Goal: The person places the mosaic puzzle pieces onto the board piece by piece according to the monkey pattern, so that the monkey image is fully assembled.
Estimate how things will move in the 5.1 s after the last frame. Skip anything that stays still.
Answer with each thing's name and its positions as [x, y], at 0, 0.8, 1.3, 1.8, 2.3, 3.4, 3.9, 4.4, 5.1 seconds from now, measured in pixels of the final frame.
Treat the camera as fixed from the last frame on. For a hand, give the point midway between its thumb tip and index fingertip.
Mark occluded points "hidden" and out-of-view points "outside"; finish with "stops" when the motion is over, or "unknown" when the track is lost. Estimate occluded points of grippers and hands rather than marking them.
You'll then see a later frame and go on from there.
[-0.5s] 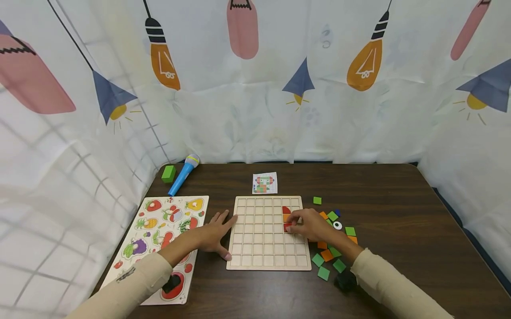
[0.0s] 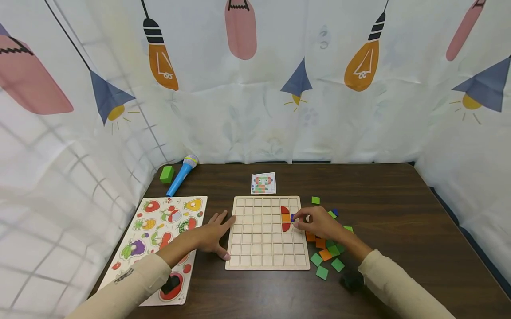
teal green square tile: [338, 265] [338, 265] [338, 265] [338, 265] [338, 265] [339, 266] [339, 267] [336, 265] [312, 251]
right hand: [287, 225] [319, 212] [329, 222] [335, 251] [330, 267] [332, 270] [330, 273] [324, 268] [301, 256]

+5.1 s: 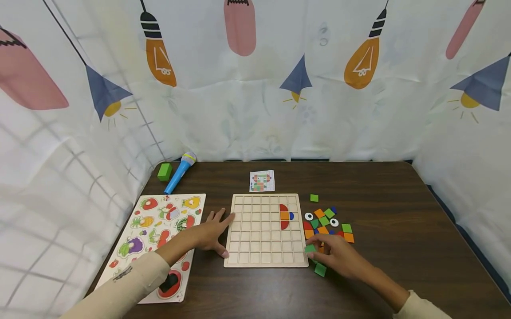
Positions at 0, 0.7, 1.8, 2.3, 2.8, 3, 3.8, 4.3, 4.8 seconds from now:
teal green square tile: [311, 249] [290, 229] [274, 223] stops
right hand: [300, 254] [282, 234] [266, 227] [268, 226] [273, 222] [280, 216] [304, 215] [301, 218] [300, 219]

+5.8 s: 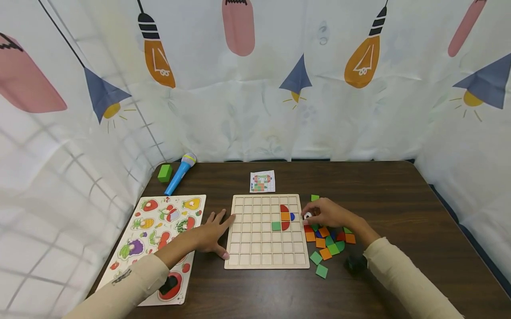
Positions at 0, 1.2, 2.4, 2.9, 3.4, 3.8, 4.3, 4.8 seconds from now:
round white eye piece: [307, 215] [295, 220] [279, 215] [276, 215] stops
right hand: [296, 222] [284, 226] [269, 219] [266, 220] [269, 218] [268, 219] [267, 219] [278, 212]

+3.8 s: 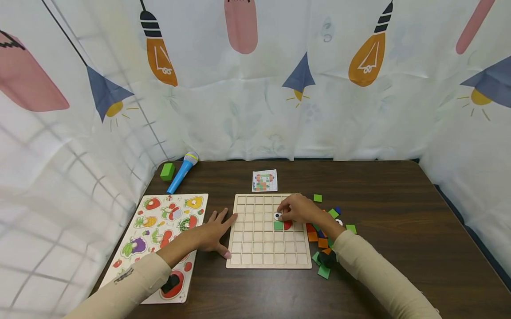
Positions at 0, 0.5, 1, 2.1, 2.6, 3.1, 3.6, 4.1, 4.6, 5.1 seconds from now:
lime green square tile: [318, 198] [318, 198] [318, 198] [318, 198] [318, 198] [317, 199] [319, 198] [312, 197] [296, 201] [282, 205]
right hand: [270, 219] [269, 219] [281, 212] [322, 202] [310, 199] [308, 199] [309, 200] [300, 199] [284, 205] [274, 206]

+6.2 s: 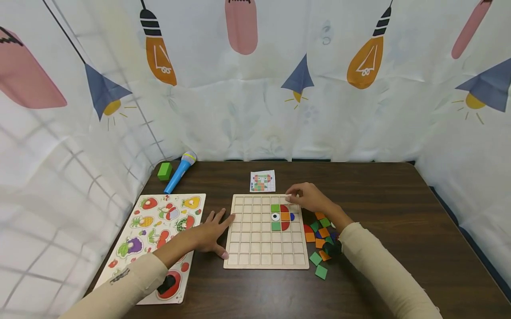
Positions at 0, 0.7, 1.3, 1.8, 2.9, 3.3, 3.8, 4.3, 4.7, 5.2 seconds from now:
lime green square tile: [330, 215] [330, 215] [330, 213] [328, 211] [280, 205] [269, 207] stops
right hand: [279, 199] [321, 211] [324, 215] [322, 214] [272, 207] [260, 209] [256, 209] [270, 200] [305, 211] [319, 223]

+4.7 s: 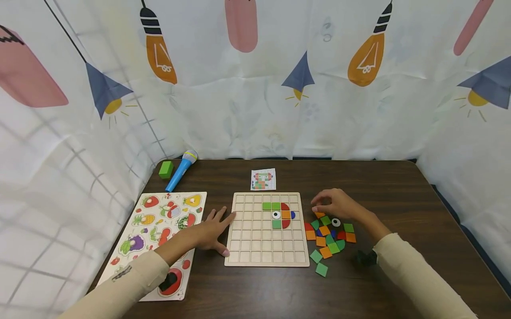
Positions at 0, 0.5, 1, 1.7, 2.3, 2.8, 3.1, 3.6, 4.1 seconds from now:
lime green square tile: [325, 220] [325, 220] [324, 220] [319, 211] [278, 202] [260, 206] stops
right hand: [306, 209] [320, 221] [319, 221] [310, 213] [270, 205] [251, 208] [248, 208] [258, 196] [297, 216]

